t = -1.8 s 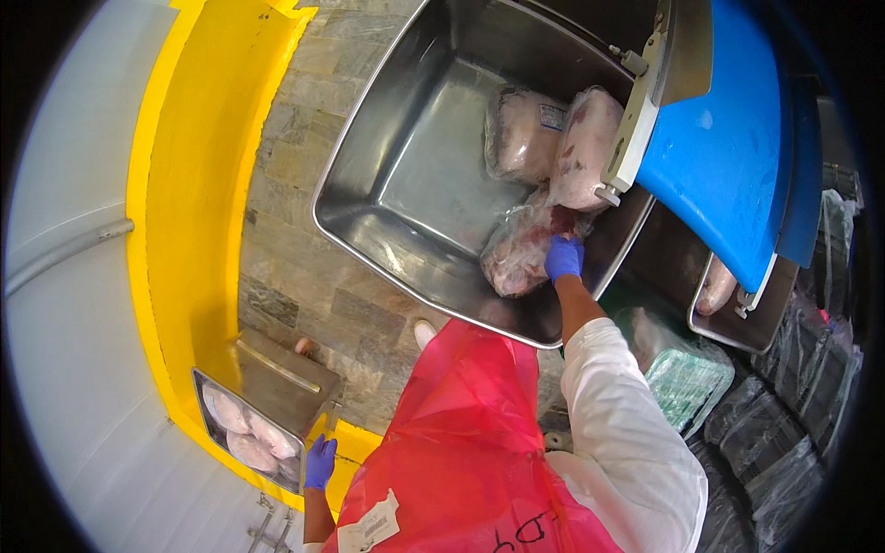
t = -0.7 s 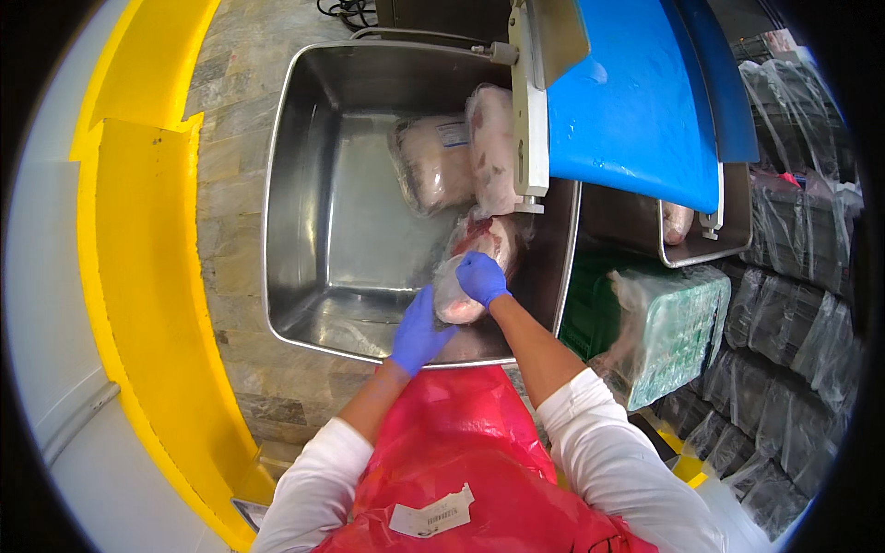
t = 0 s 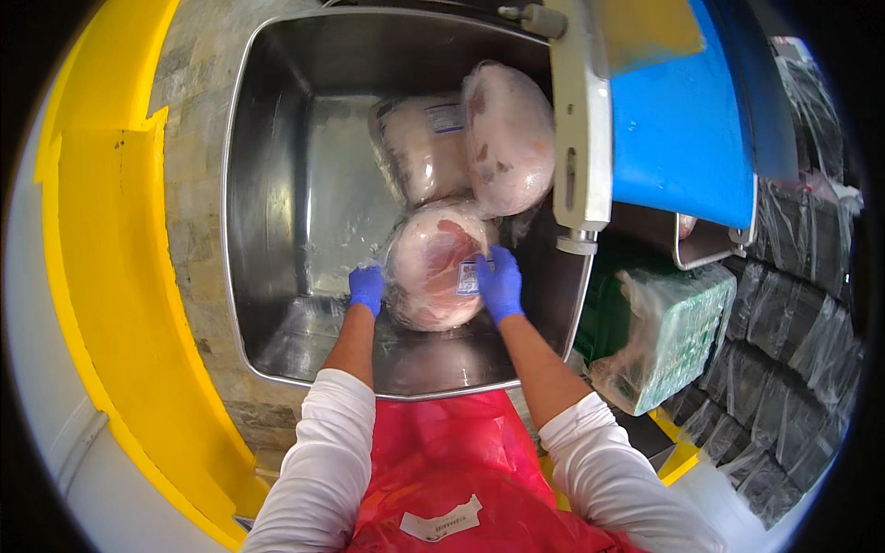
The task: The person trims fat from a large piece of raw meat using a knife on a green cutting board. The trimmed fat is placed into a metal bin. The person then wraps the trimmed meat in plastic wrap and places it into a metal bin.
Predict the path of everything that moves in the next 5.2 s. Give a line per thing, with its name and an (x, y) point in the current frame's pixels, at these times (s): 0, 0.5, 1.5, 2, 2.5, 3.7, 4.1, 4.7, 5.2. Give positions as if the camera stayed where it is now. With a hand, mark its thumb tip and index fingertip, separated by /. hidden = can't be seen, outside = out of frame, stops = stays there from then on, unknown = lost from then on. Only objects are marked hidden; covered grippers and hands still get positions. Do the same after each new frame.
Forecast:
large raw meat piece in clear plastic wrap: (437, 265) (420, 266) (404, 277) (397, 283) (404, 350) (698, 362) (698, 376) (693, 372) (692, 367)
left hand: (376, 272)/(376, 272) (354, 242)/(359, 250) (328, 269)/(334, 277) (334, 261)/(342, 266) (318, 293)/(330, 286) (689, 370)/(680, 364) (670, 392)/(655, 383) (602, 392)/(589, 377) (660, 417)/(650, 401)
right hand: (475, 259)/(485, 251) (487, 226)/(472, 234) (461, 226)/(450, 238) (460, 240)/(450, 245) (498, 314)/(498, 317) (717, 351)/(716, 343) (705, 381)/(723, 370) (714, 370)/(720, 360) (727, 333)/(723, 333)

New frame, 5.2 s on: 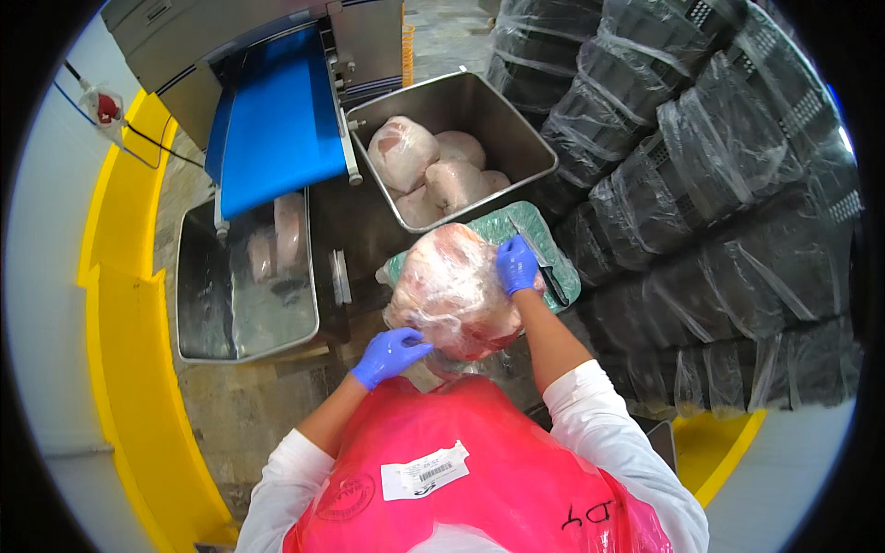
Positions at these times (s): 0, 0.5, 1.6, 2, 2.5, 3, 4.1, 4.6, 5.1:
left hand: (426, 347)/(418, 340) (432, 337)/(420, 347) (351, 377)/(355, 379) (323, 351)/(329, 352) (329, 342)/(333, 343) (373, 329)/(379, 331) (491, 314)/(486, 303) (473, 333)/(475, 315) (425, 302)/(395, 259)
right hand: (503, 244)/(506, 249) (476, 267)/(482, 257) (590, 275)/(586, 278) (571, 306)/(569, 312) (515, 302)/(521, 296) (507, 304)/(505, 306) (531, 336)/(531, 331) (511, 364)/(509, 363) (506, 357)/(503, 364)

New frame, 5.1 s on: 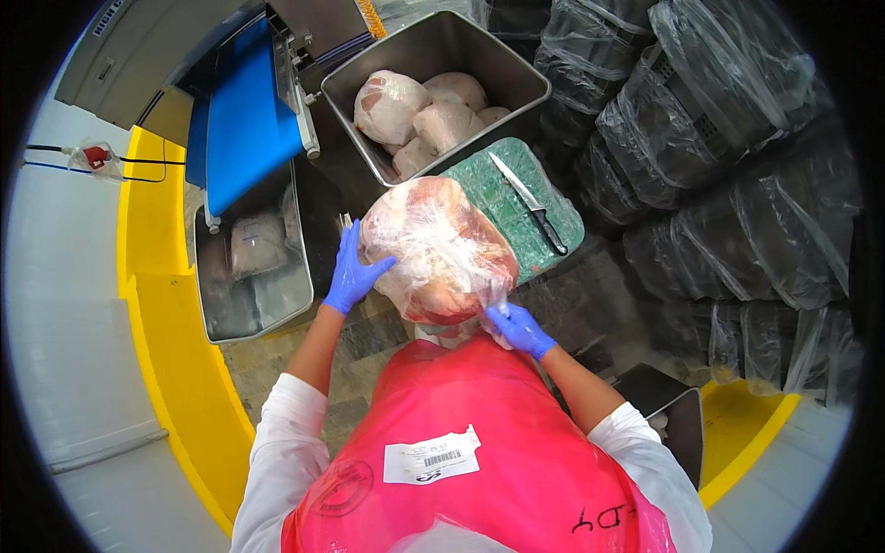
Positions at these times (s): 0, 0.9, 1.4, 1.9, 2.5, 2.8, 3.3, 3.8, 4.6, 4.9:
large raw meat piece in clear plastic wrap: (436, 252) (432, 262) (437, 262) (439, 264) (457, 243) (455, 256) (445, 257) (447, 258) (420, 268) (411, 271)
left hand: (393, 263)/(360, 223) (396, 294)/(362, 272) (421, 335)/(419, 336) (393, 328)/(390, 336) (470, 295)/(470, 314) (477, 308)/(490, 324) (314, 319)/(322, 308) (300, 287)/(311, 280) (308, 289)/(316, 291) (371, 248)/(335, 226)
right hand: (490, 315)/(490, 322) (463, 304)/(465, 302) (510, 290)/(516, 287) (484, 336)/(485, 336) (520, 310)/(518, 314) (479, 362)/(477, 365) (460, 321)/(453, 295) (456, 310)/(446, 291) (438, 145)/(447, 143) (362, 163)/(360, 158)

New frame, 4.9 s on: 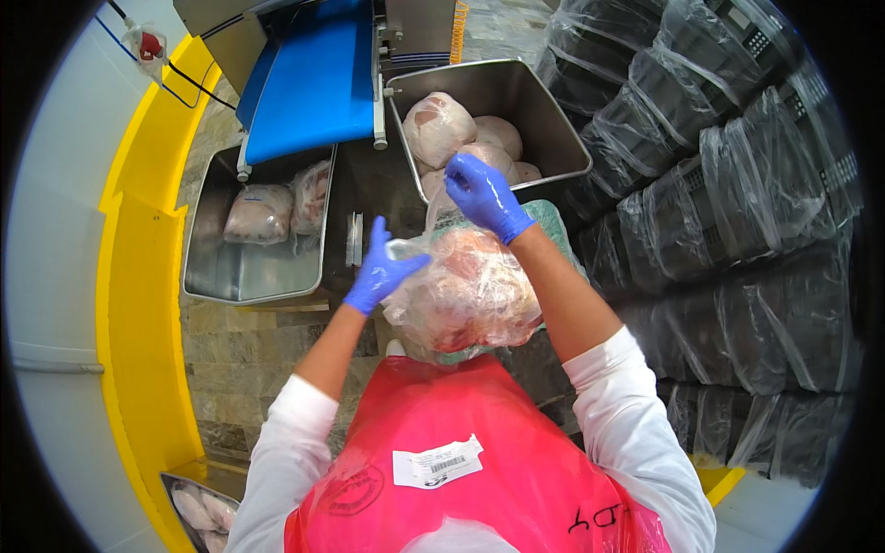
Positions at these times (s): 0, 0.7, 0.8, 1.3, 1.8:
left hand: (422, 256)/(387, 222) (416, 256)/(418, 252) (416, 255)/(419, 252) (413, 255)/(417, 256) (406, 274)/(409, 274)
right hand: (456, 177)/(457, 171) (524, 230)/(521, 225) (523, 221)/(522, 217) (472, 272)/(474, 267) (491, 278)/(490, 264)

